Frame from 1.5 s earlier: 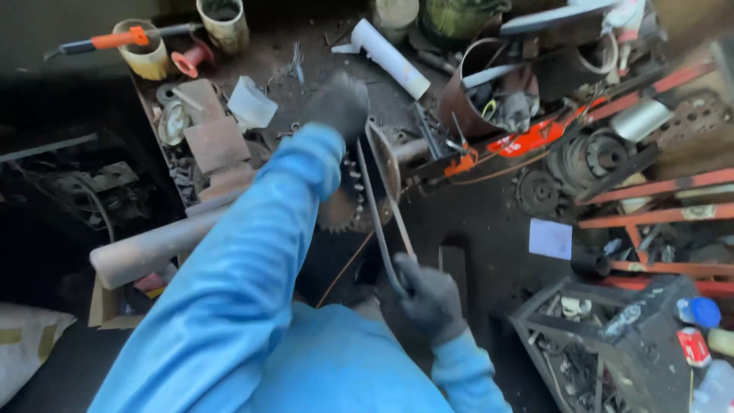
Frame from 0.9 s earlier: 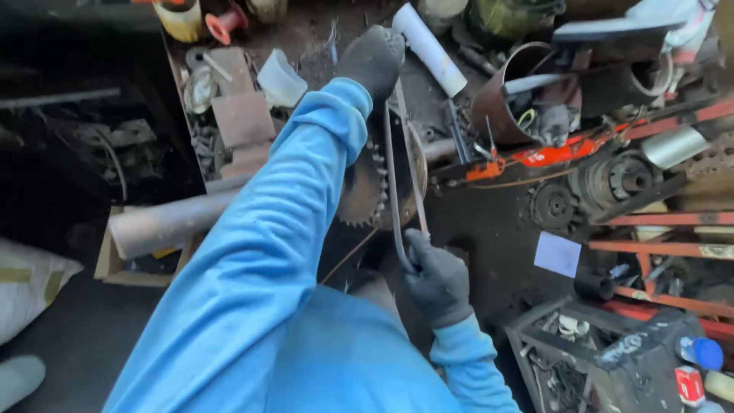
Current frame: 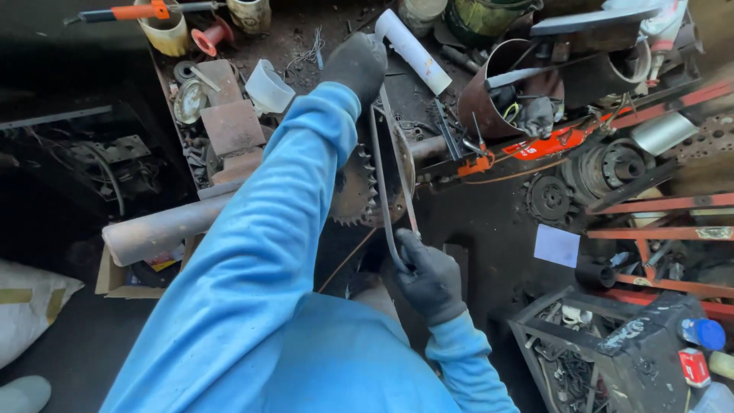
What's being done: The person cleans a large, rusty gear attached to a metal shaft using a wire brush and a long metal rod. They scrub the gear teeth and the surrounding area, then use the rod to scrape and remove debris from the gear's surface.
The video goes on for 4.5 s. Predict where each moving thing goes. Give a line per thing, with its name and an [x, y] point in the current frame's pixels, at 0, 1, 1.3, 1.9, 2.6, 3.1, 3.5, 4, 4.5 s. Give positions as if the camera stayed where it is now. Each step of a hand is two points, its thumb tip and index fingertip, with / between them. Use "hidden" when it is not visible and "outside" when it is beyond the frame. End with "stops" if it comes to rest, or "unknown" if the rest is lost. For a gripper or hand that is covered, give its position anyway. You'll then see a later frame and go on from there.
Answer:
metal-frame hacksaw: [392, 178] [394, 188] [396, 212] [390, 161] [491, 144] [461, 159] [460, 162] [445, 165] [452, 217]
left hand: [379, 45]/[372, 62] [381, 72]/[367, 77] [380, 90]/[378, 99] [378, 39]/[370, 54] [437, 210]/[429, 166] [456, 185]/[403, 150] [461, 185]/[414, 153] [440, 219]/[402, 192] [434, 223]/[398, 177]
right hand: [403, 261]/[400, 235] [408, 275]/[401, 251] [403, 283]/[405, 261] [406, 257]/[400, 228] [483, 236]/[489, 206] [497, 232]/[492, 204] [501, 225]/[493, 197] [479, 230]/[472, 203] [444, 241]/[446, 225]

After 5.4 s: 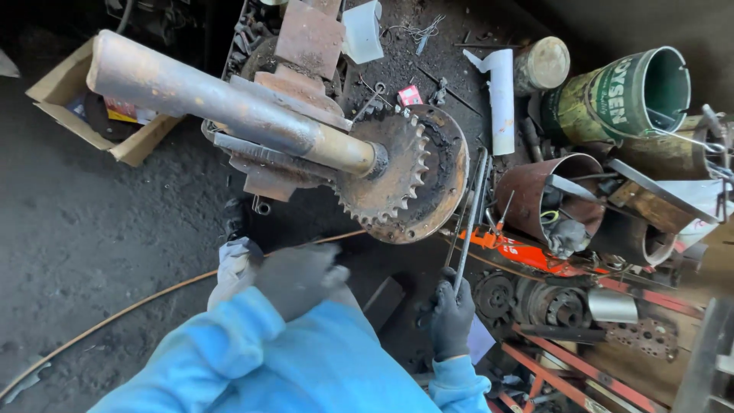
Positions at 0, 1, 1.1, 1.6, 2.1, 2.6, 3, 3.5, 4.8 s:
metal-frame hacksaw: [469, 224] [519, 250] [507, 246] [476, 331] [415, 264] [418, 244] [420, 245] [387, 249] [426, 242]
left hand: [343, 277]/[331, 269] [361, 350]/[385, 287] [382, 359]/[395, 313] [347, 310]/[362, 287] [364, 295]/[359, 263] [365, 283]/[371, 255] [366, 275]/[371, 252] [348, 275]/[353, 252] [375, 274]/[375, 255]
right hand: [447, 283]/[443, 273] [410, 334]/[404, 314] [379, 321]/[373, 294] [565, 388]/[640, 382] [475, 215]/[486, 221] [468, 181]/[473, 206] [484, 181]/[487, 203] [443, 193]/[449, 214] [502, 179]/[499, 205]

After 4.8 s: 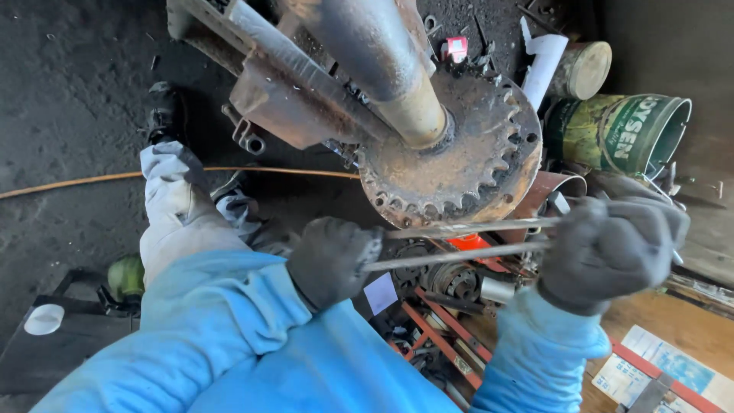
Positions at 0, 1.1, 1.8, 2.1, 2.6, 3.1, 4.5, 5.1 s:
metal-frame hacksaw: [456, 243] [483, 280] [468, 243] [432, 253] [477, 242] [463, 226] [467, 225] [464, 265]
left hand: [369, 256]/[374, 233] [379, 267]/[386, 246] [377, 278]/[389, 246] [356, 290]/[367, 251] [382, 278]/[387, 254] [388, 259]/[379, 258] [390, 257]/[384, 250] [386, 277]/[371, 277]
right hand: [593, 209]/[578, 236] [643, 241]/[614, 276] [585, 165]/[576, 208] [544, 176]/[542, 201] [592, 171]/[581, 212] [593, 147]/[603, 201] [596, 150]/[600, 192] [605, 186]/[610, 239]

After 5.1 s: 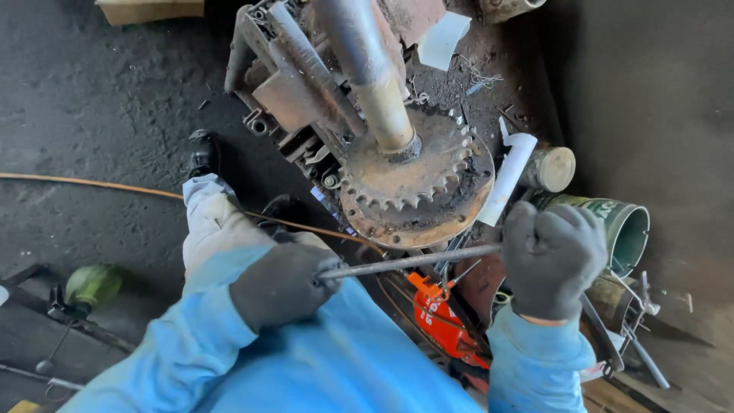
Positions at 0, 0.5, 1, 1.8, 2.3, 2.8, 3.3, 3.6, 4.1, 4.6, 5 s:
metal-frame hacksaw: [413, 262] [392, 225] [386, 222] [400, 228] [423, 218] [416, 221] [376, 240] [424, 226] [369, 283] [338, 194] [326, 159]
left hand: [340, 272]/[325, 270] [328, 247]/[319, 252] [325, 249]/[324, 244] [335, 248]/[320, 254] [353, 249]/[350, 243] [350, 249]/[345, 244] [324, 257]/[322, 252] [353, 250]/[348, 247] [248, 300]/[261, 278] [189, 256]/[183, 262] [159, 188]/[131, 199]
right hand: [539, 194]/[544, 244] [493, 160]/[506, 201] [494, 159]/[505, 199] [506, 174]/[516, 208] [527, 149]/[533, 189] [525, 163]/[535, 204] [490, 177]/[497, 215] [541, 172]/[548, 214] [495, 263]/[493, 257] [559, 221]/[563, 187] [548, 211]/[533, 180]

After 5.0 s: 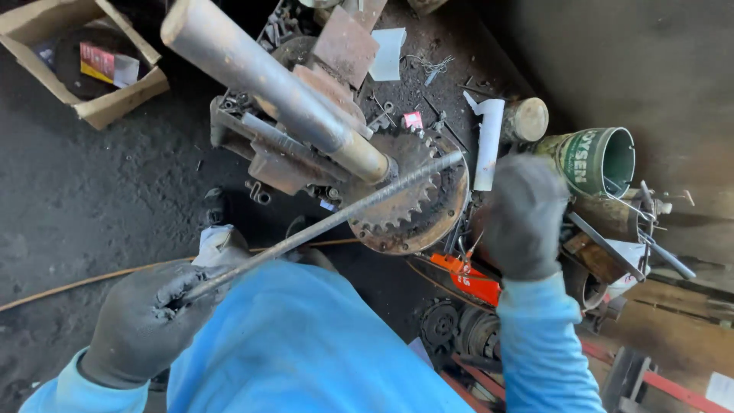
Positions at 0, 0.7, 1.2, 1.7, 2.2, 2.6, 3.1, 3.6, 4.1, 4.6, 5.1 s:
metal-frame hacksaw: [323, 225] [316, 190] [338, 199] [377, 190] [505, 233] [557, 202] [521, 223] [522, 231] stops
rusty gear and flange on metal shaft: [388, 178] [388, 178] [388, 178] [388, 178] [388, 178] [388, 178] [388, 178] [381, 172] [384, 175] [376, 175] [371, 171]
left hand: [218, 287]/[202, 301] [204, 237]/[183, 255] [241, 245]/[236, 253] [323, 330]/[315, 322] [432, 364]/[454, 337] [359, 308]/[362, 279] [319, 175]/[335, 107] [284, 110]/[280, 91] [240, 121]/[252, 88] [260, 91]/[262, 70] [261, 100]/[241, 79]
right hand: [508, 195]/[487, 175] [488, 173]/[464, 152] [476, 225]/[486, 197] [418, 286]/[427, 266] [513, 316]/[523, 284] [564, 264]/[589, 251] [510, 249]/[550, 244] [387, 214]/[423, 180] [411, 208]/[442, 192] [402, 203]/[425, 178] [400, 206]/[421, 185]

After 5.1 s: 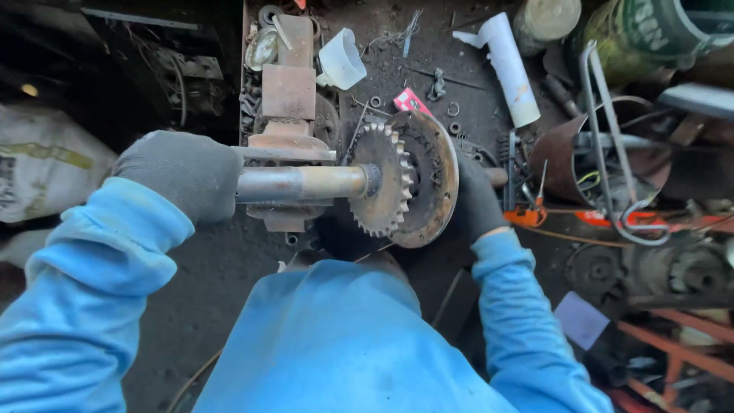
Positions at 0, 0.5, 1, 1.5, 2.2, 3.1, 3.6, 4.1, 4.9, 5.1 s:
metal-frame hacksaw: [611, 143] [611, 141] [597, 129] [623, 116] [427, 168] [448, 211] [435, 173] [427, 187] [426, 202] [425, 180]
rusty gear and flange on metal shaft: [378, 180] [368, 199] [380, 211] [375, 201] [386, 241] stops
left hand: [222, 196]/[209, 185] [227, 190]/[230, 182] [242, 209]/[238, 194] [235, 205]/[231, 196] [414, 208]/[390, 136] [433, 223]/[446, 157] [435, 188]/[442, 123] [433, 208]/[436, 134] [432, 220]/[438, 149] [441, 216]/[440, 133]
right hand: [445, 188]/[456, 158] [596, 209]/[643, 188] [589, 221]/[617, 212] [652, 219]/[650, 208] [416, 298]/[431, 272] [426, 310]/[419, 277] [415, 278]/[414, 247] [409, 293]/[416, 263] [407, 303]/[412, 274] [411, 292]/[416, 261]

